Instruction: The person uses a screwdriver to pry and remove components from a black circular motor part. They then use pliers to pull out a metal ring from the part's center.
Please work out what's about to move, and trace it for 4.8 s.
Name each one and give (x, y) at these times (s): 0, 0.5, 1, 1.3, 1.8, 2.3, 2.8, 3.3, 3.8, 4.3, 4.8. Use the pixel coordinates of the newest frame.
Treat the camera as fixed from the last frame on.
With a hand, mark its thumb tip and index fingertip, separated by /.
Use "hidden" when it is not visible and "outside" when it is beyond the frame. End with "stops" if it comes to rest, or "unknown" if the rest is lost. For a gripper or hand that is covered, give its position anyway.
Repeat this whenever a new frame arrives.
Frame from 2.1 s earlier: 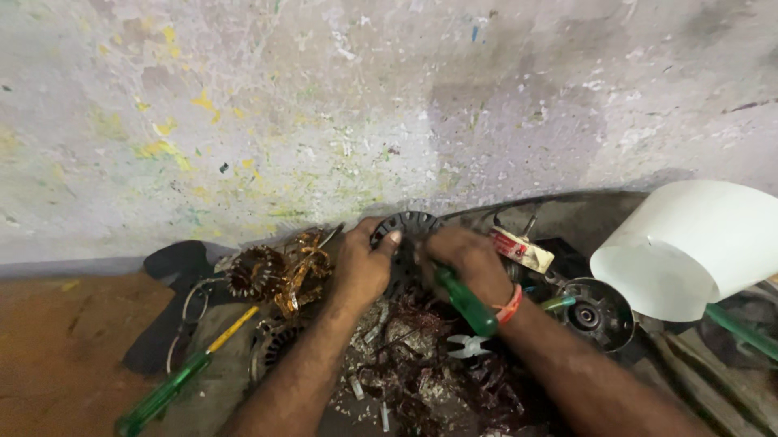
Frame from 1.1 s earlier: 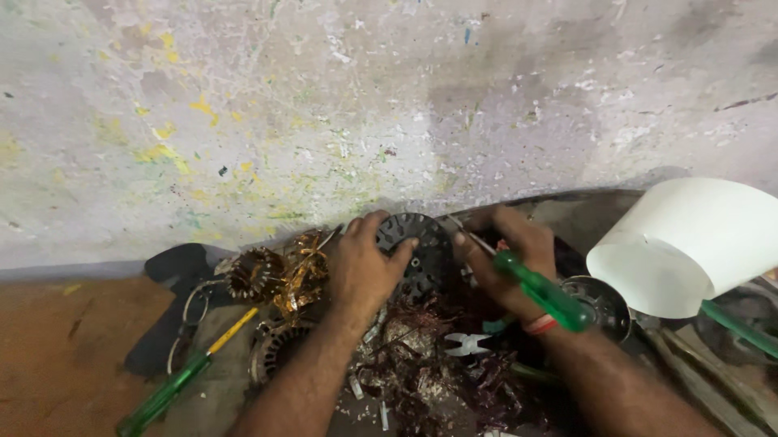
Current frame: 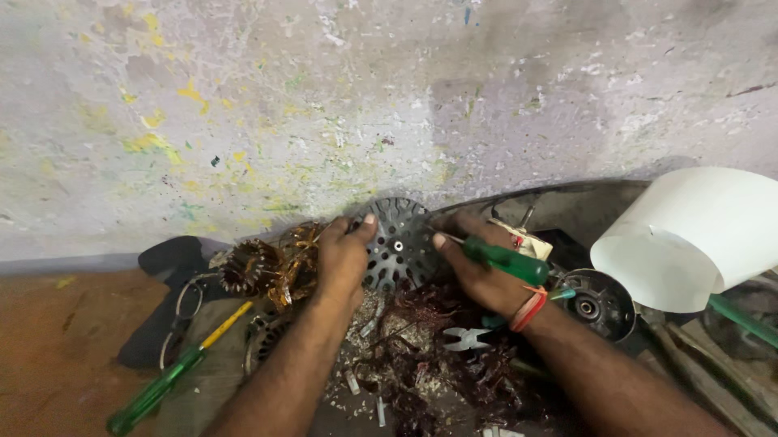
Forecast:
green-handled screwdriver with bare metal shaft: (484, 251) (486, 240) (477, 246) (471, 255) (480, 238) (465, 246) (466, 243) (469, 250) (465, 247) (468, 240) (470, 242)
left hand: (371, 217)/(353, 216) (387, 227)/(377, 218) (391, 225)/(369, 209) (391, 230)/(373, 217) stops
right hand: (438, 241)/(438, 227) (439, 235)/(439, 222) (434, 236)/(436, 229) (432, 240)/(432, 232) (431, 234)/(429, 222) (426, 230)/(421, 218) (430, 230)/(422, 218) (430, 230)/(425, 219) (422, 235)/(422, 226) (424, 232)/(422, 223) (427, 229)/(426, 219)

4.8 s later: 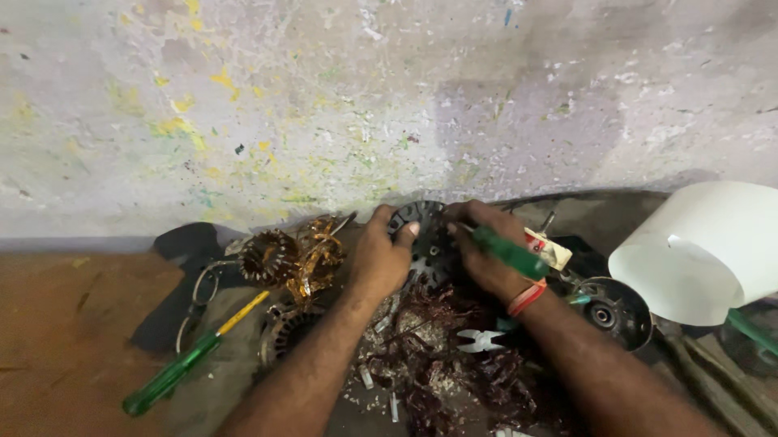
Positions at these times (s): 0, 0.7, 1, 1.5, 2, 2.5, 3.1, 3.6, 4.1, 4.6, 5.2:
black slotted circular motor part with shaft: (429, 245) (427, 246) (425, 246) (425, 244) (427, 246) (428, 244) (418, 219) (455, 228) (464, 245) (422, 275) (422, 261)
green-handled screwdriver with bare metal shaft: (495, 243) (492, 249) (507, 244) (500, 246) (492, 260) (492, 261) (546, 198) (502, 206) (522, 197) (457, 222) (476, 278)
left hand: (412, 228)/(392, 212) (411, 227)/(389, 207) (410, 226)/(393, 207) (406, 229)/(394, 213) (412, 224)/(396, 200) (412, 230)/(399, 210) (397, 213)/(391, 197) (459, 272)/(474, 257) (467, 317)/(447, 186) (399, 215)/(412, 205) (413, 234)/(395, 185)
right hand: (452, 227)/(451, 218) (444, 238)/(443, 227) (456, 228)/(456, 218) (446, 244)/(451, 236) (448, 254)/(443, 238) (446, 255)/(448, 243) (513, 203)/(492, 221) (512, 207)/(493, 230) (512, 216)/(501, 231) (473, 231)/(465, 248) (441, 294)/(447, 257)

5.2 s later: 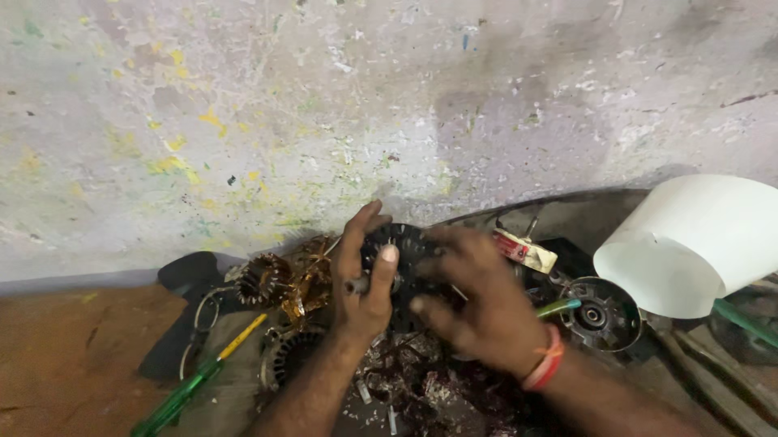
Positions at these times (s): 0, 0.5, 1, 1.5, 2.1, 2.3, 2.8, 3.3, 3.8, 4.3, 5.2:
black slotted circular motor part with shaft: (401, 273) (414, 271) (418, 272) (422, 271) (422, 268) (422, 268) (416, 268) (418, 268) (413, 266) (414, 244) (397, 240)
left hand: (389, 249)/(374, 204) (426, 284)/(398, 212) (456, 305)/(405, 205) (424, 316)/(428, 218) (409, 260)/(411, 234) (409, 259)/(410, 233) (407, 254)/(409, 236) (405, 258)/(407, 241) (403, 255)/(405, 239) (391, 250)/(389, 233) (410, 262)/(384, 206)
right hand: (421, 303)/(425, 267) (424, 303)/(422, 284) (440, 294)/(441, 275) (443, 283)/(431, 266) (433, 291)/(432, 283) (433, 289)/(436, 281) (434, 289)/(432, 275) (428, 290)/(427, 283) (425, 282)/(425, 271) (473, 248)/(472, 249) (449, 277)/(448, 272)

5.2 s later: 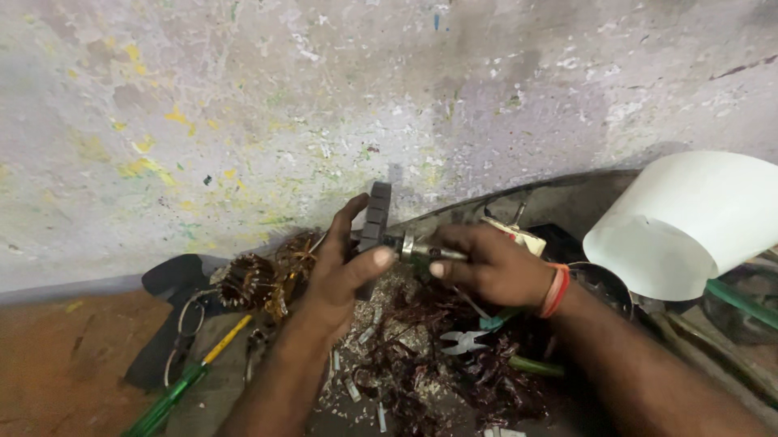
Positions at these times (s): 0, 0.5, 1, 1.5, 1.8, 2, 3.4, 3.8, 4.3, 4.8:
black slotted circular motor part with shaft: (376, 234) (378, 229) (386, 233) (388, 234) (385, 234) (391, 237) (380, 234) (380, 233) (368, 241) (396, 257)
left hand: (386, 257)/(364, 199) (405, 254)/(352, 192) (410, 261)/(364, 194) (405, 250)/(377, 203) (402, 246)/(373, 209) (407, 249)/(382, 205) (396, 246)/(373, 205) (399, 242)/(371, 208) (367, 235)/(363, 207) (397, 261)/(361, 197)
right hand: (432, 269)/(432, 264) (436, 255)/(439, 239) (447, 258)/(449, 247) (443, 255)/(453, 241) (443, 257)/(450, 241) (446, 263)/(453, 243) (440, 247)/(446, 240) (444, 241)/(448, 233) (468, 205)/(457, 225) (474, 208)/(453, 224)

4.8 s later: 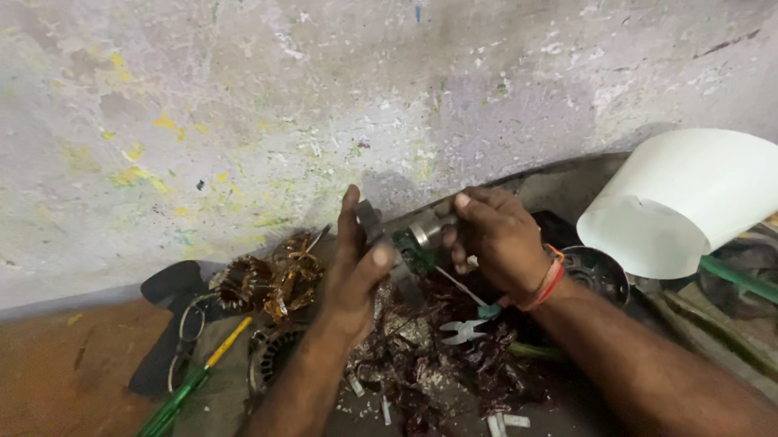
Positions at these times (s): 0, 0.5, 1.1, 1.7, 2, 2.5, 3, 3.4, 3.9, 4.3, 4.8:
black slotted circular motor part with shaft: (387, 249) (369, 247) (363, 248) (348, 243) (330, 239) (326, 235) (329, 238) (330, 239) (333, 241) (328, 237) (337, 239)
pliers with green handles: (481, 328) (481, 328) (500, 319) (531, 174) (449, 202) (427, 211) (421, 219) (419, 224) (433, 228) (428, 216) (421, 220)
left hand: (385, 252)/(349, 191) (360, 225)/(354, 197) (363, 226)/(329, 210) (340, 217)/(323, 204) (334, 218)/(292, 198) (318, 209)/(299, 193) (320, 209)/(301, 201) (321, 211)/(305, 202) (314, 209)/(314, 206) (322, 214)/(292, 201) (332, 216)/(306, 199)
right hand: (462, 197)/(442, 213) (464, 220)/(469, 207) (537, 302)/(515, 277) (534, 205)/(506, 204) (458, 227)/(460, 196) (469, 230)/(445, 203) (452, 241)/(446, 217) (451, 251)/(445, 222) (435, 282)/(425, 264) (456, 236)/(442, 207) (450, 241)/(447, 214)

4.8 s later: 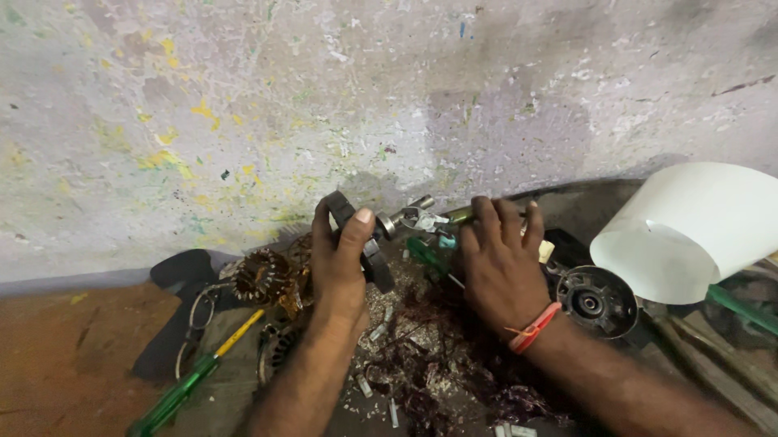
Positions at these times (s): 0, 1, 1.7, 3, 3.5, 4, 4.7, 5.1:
pliers with green handles: (449, 229) (466, 234) (461, 222) (446, 246) (442, 247) (436, 281) (422, 286) (424, 286)
left hand: (364, 218)/(331, 200) (354, 212)/(348, 201) (368, 221)/(310, 194) (364, 215)/(315, 202) (341, 213)/(347, 187) (375, 237)/(343, 174) (369, 246)/(342, 172) (384, 252)/(354, 173)
right hand: (473, 252)/(472, 226) (448, 271)/(454, 246) (482, 240)/(481, 218) (443, 281)/(451, 248) (450, 295)/(469, 241) (426, 319)/(434, 310) (453, 327)/(420, 316) (453, 325)/(421, 312)

